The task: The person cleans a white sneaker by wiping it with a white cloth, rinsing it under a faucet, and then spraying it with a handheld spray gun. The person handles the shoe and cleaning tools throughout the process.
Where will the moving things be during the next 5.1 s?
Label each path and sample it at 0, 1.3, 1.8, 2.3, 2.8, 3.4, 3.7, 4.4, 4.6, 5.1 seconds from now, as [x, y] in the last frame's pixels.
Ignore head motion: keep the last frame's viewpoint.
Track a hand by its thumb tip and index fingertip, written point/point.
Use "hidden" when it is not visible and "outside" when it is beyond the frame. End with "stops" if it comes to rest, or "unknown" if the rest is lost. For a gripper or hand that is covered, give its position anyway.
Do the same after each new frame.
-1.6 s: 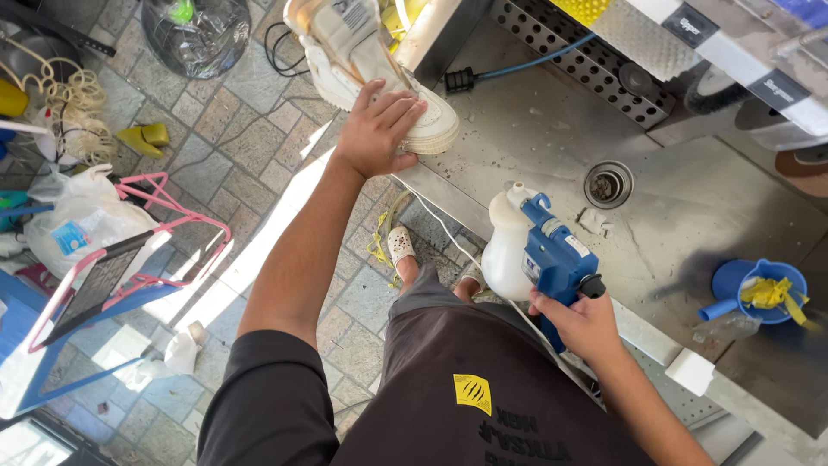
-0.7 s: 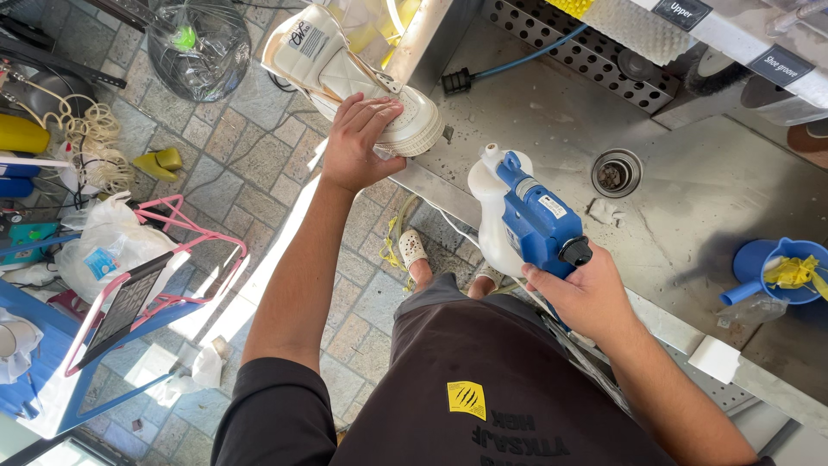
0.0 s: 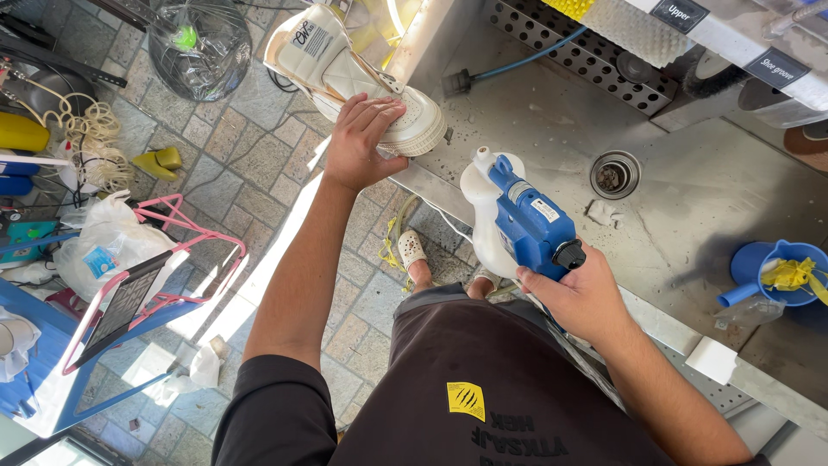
right hand: [522, 274]/[527, 258] [524, 274]/[525, 260] [519, 277]/[522, 265] [521, 278]/[522, 269] stops

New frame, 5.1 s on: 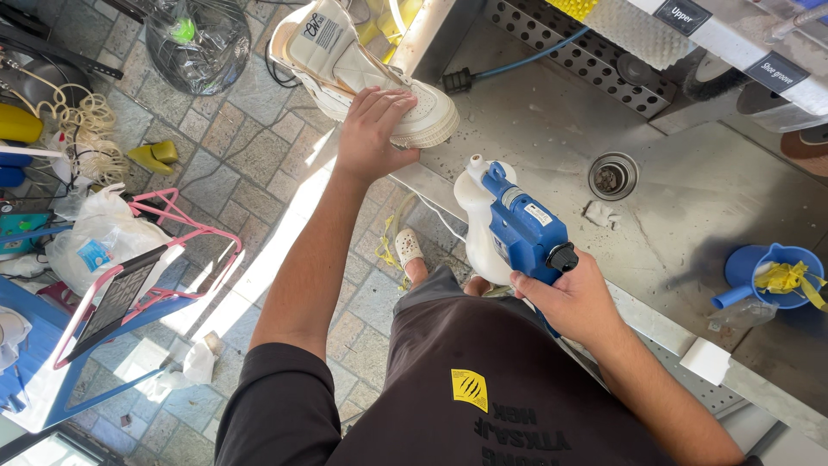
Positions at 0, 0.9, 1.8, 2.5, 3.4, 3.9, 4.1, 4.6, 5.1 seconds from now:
white sneaker: [362, 74] [374, 107] [378, 110] [383, 126] stops
blue spray gun with white bottle: [515, 230] [549, 243] [539, 249] [541, 238] [537, 225] [532, 225] [531, 226] stops
left hand: [412, 143]/[414, 100] [421, 177]/[423, 141] [359, 142]/[364, 75] [381, 136]/[378, 104] stops
right hand: [516, 278]/[518, 269] [545, 286]/[545, 274] [535, 290]/[538, 261] [532, 277]/[536, 265] [530, 266]/[536, 250] [526, 268]/[531, 252] [525, 268]/[530, 253] stops

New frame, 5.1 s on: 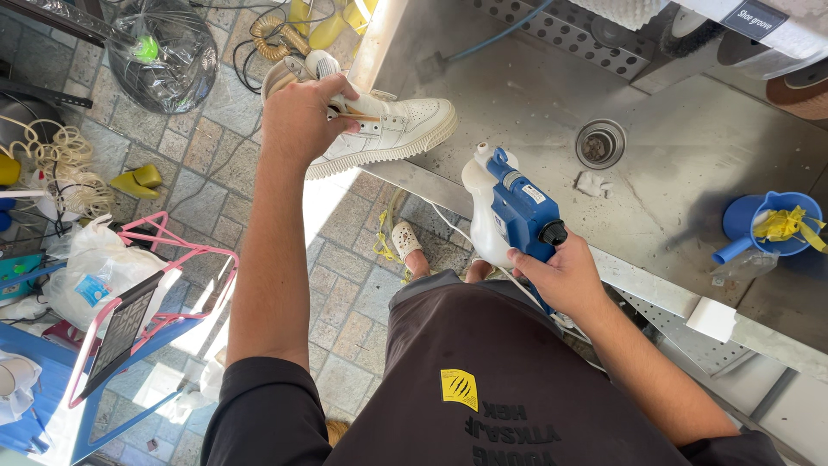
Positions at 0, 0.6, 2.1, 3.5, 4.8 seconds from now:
white sneaker: [360, 122] [361, 121] [360, 122] [358, 120] [347, 110]
blue spray gun with white bottle: [514, 211] [507, 214] [500, 217] [496, 222] [459, 228]
left hand: [359, 132]/[349, 100] [360, 130]/[350, 99] [360, 131]/[349, 100] [360, 126]/[348, 94] [349, 114]/[328, 85]
right hand: [513, 255]/[517, 236] [507, 257]/[510, 239] [502, 259]/[504, 243] [496, 263]/[499, 245] [466, 271]/[468, 245]

